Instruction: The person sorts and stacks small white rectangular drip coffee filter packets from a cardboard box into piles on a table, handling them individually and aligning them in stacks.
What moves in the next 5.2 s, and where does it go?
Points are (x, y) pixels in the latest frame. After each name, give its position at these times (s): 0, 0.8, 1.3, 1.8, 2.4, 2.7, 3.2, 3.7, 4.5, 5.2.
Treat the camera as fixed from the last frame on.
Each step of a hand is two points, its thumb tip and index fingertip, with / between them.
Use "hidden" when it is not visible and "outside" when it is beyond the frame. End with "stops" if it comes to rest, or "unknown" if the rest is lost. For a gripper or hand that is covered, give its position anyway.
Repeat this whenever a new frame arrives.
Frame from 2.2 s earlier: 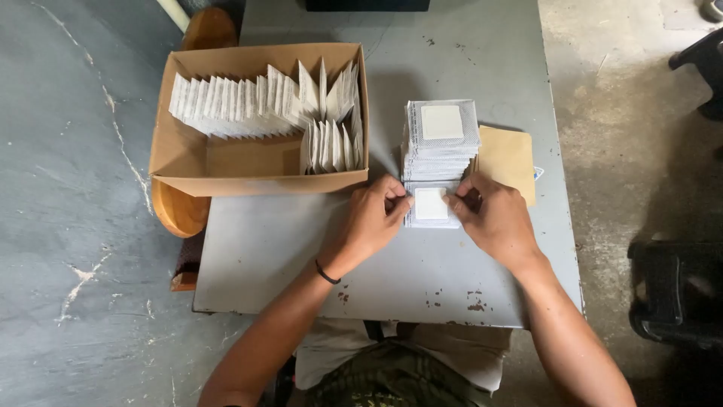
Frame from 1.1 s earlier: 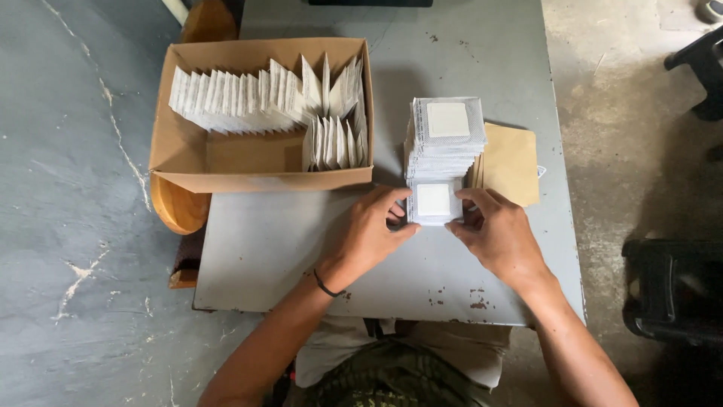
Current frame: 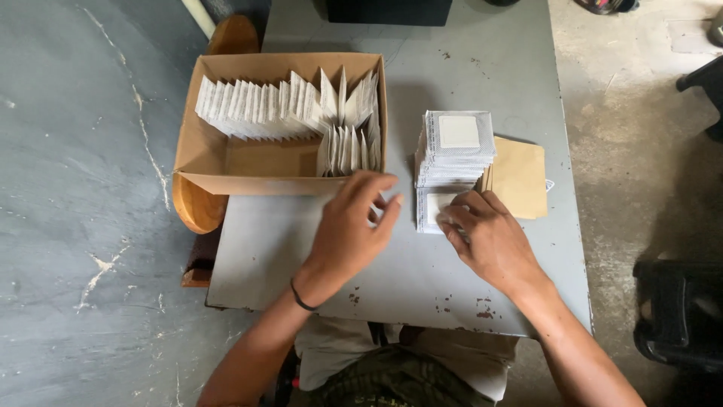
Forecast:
white drip coffee filter packet: (323, 153) (318, 143) (314, 136) (397, 91) (450, 91) (455, 85) (455, 84) (451, 88) (454, 56) (459, 85)
left hand: (398, 200)/(396, 184) (337, 154)/(321, 135) (307, 136)/(302, 142) (360, 96)/(358, 98) (432, 77)/(440, 61) (450, 58)/(448, 68) (458, 50)/(462, 60) (465, 68)/(449, 86) (446, 50)/(437, 55) (452, 55)/(442, 79)
right hand: (446, 228)/(446, 220) (426, 223)/(426, 218) (418, 215)/(417, 213) (428, 104)/(435, 105) (449, 84)/(456, 68) (468, 61)/(474, 64) (467, 62)/(471, 66) (473, 58)/(479, 71) (481, 78)/(487, 73) (460, 82)/(464, 79)

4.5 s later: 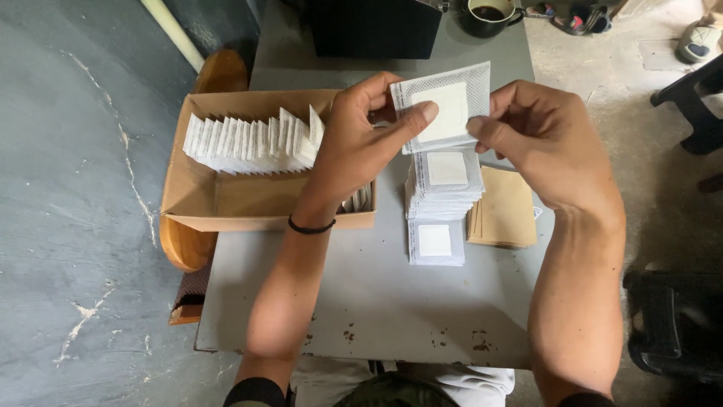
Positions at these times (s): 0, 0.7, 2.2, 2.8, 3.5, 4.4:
white drip coffee filter packet: (442, 109) (447, 137) (451, 137) (452, 135) (459, 200) (441, 247)
left hand: (433, 108)/(424, 109) (439, 113)/(431, 133) (442, 134)/(421, 150) (431, 136)/(395, 144) (428, 201)/(428, 194) (409, 257)/(422, 254)
right hand: (469, 127)/(474, 123) (448, 132)/(452, 129) (468, 129)/(478, 121) (466, 145)/(481, 136) (477, 206)/(485, 190) (462, 262)/(456, 253)

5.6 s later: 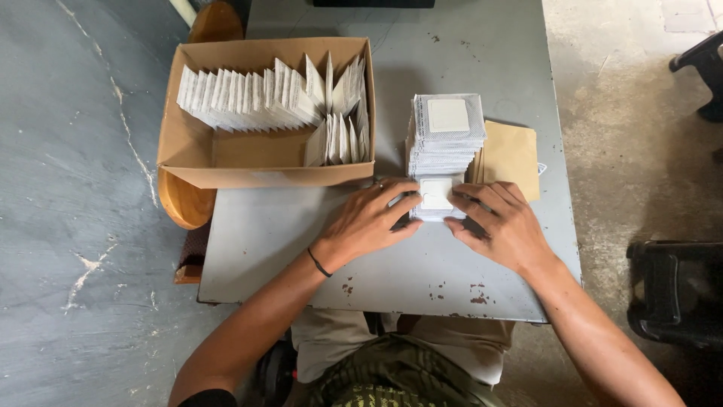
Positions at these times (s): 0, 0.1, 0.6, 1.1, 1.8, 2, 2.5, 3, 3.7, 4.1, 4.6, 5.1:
white drip coffee filter packet: (317, 145) (317, 145) (317, 145) (317, 144) (317, 142) (318, 143) (318, 143) (308, 94) (432, 55) (439, 73) (429, 76) (433, 77)
left hand: (416, 218)/(420, 199) (418, 219)/(421, 200) (394, 186)/(391, 178) (315, 137)/(321, 112) (321, 144)/(318, 131) (313, 135)/(318, 129) (312, 130)/(311, 140) (276, 80)/(278, 87) (378, 7)/(404, 12) (436, 50)/(427, 60) (429, 44)/(428, 56) (428, 28)/(431, 56)
right hand: (445, 219)/(449, 202) (444, 220)/(449, 202) (438, 214)/(446, 207) (418, 85)/(426, 105) (403, 44)/(416, 77) (421, 34)/(431, 72) (446, 18)/(456, 58) (429, 34)/(434, 62) (449, 39)/outside (444, 56)/(448, 43) (448, 56)/(456, 48) (445, 63)/(455, 59)

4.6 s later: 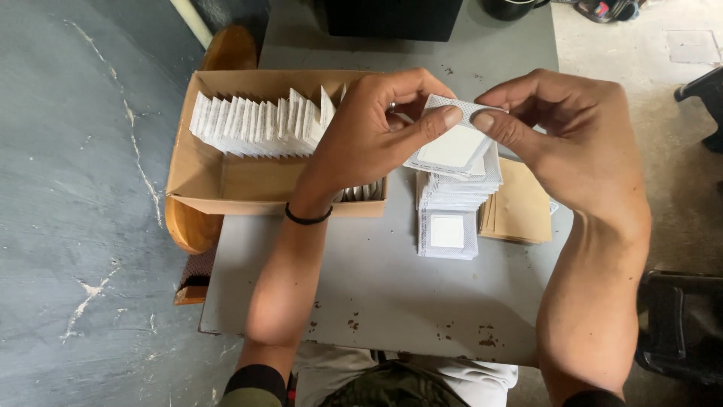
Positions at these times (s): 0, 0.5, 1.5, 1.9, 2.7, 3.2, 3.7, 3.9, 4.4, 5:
white drip coffee filter packet: (454, 138) (459, 140) (462, 137) (461, 143) (470, 130) (473, 129) (474, 128) (479, 127) (480, 157) (458, 234)
left hand: (459, 114)/(456, 122) (460, 100)/(459, 122) (465, 146)/(446, 146) (458, 141)/(445, 143) (450, 110)/(423, 131) (456, 141)/(439, 143) (449, 123)/(429, 140) (454, 116)/(433, 135) (455, 144)/(434, 158) (429, 229)/(418, 240)
right hand: (473, 116)/(481, 109) (470, 124)/(481, 120) (478, 131)/(482, 116) (466, 138)/(483, 126) (481, 118)/(492, 114) (488, 117)/(499, 106) (496, 112)/(513, 82) (486, 129)/(500, 88) (503, 167)/(514, 127) (484, 235)/(487, 247)

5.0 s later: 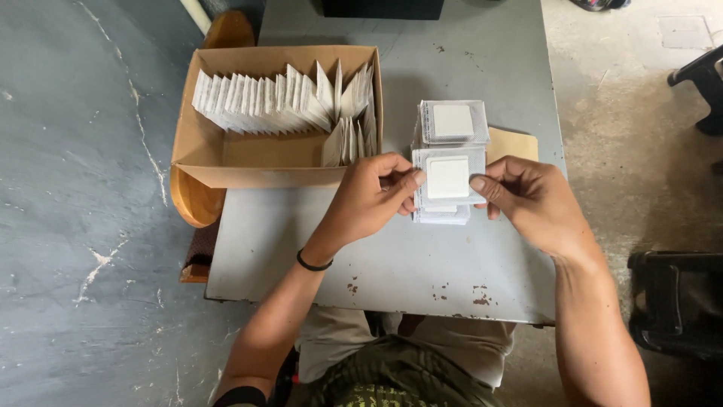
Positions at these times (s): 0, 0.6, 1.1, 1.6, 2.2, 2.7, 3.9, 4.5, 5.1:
white drip coffee filter packet: (448, 177) (443, 195) (442, 197) (442, 198) (444, 196) (445, 196) (440, 199) stops
white drip coffee filter packet: (333, 144) (333, 144) (333, 144) (333, 144) (333, 144) (333, 144) (334, 143) (320, 144) (372, 79)
left hand: (421, 176)/(412, 189) (419, 189)/(415, 195) (419, 189)/(415, 199) (416, 186)/(411, 197) (435, 214)/(444, 191) (436, 216)/(445, 196) (328, 162)/(336, 134) (310, 154)/(317, 145) (372, 82)/(369, 80)
right hand: (474, 183)/(477, 194) (465, 194)/(472, 212) (471, 192)/(474, 209) (473, 189)/(479, 203) (455, 201)/(452, 192) (452, 202)/(451, 195) (420, 189)/(420, 193) (395, 156)/(401, 159) (396, 105)/(407, 98)

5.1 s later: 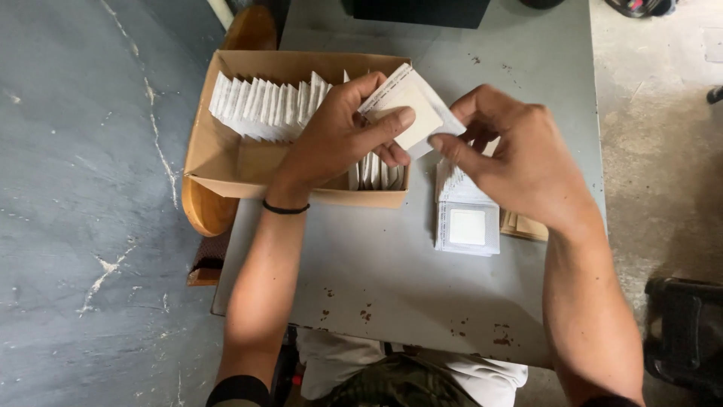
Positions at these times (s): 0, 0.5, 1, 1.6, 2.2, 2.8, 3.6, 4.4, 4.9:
white drip coffee filter packet: (411, 112) (474, 138) (486, 136) (484, 139) (481, 137) (475, 138) (479, 141) (490, 127) (501, 102)
left hand: (413, 119)/(408, 113) (465, 129)/(460, 132) (486, 132)/(459, 128) (486, 115)/(476, 125) (484, 108)/(477, 122) (480, 111)/(466, 127) (479, 112)/(465, 130) (477, 147)/(475, 102) (473, 169)/(497, 97)
right hand: (436, 144)/(449, 136) (499, 112)/(483, 104) (507, 115)/(502, 98) (496, 113)/(493, 103) (491, 111)/(500, 122) (487, 110)/(496, 119) (483, 110)/(491, 127) (492, 108)/(496, 73) (521, 71)/(510, 74)

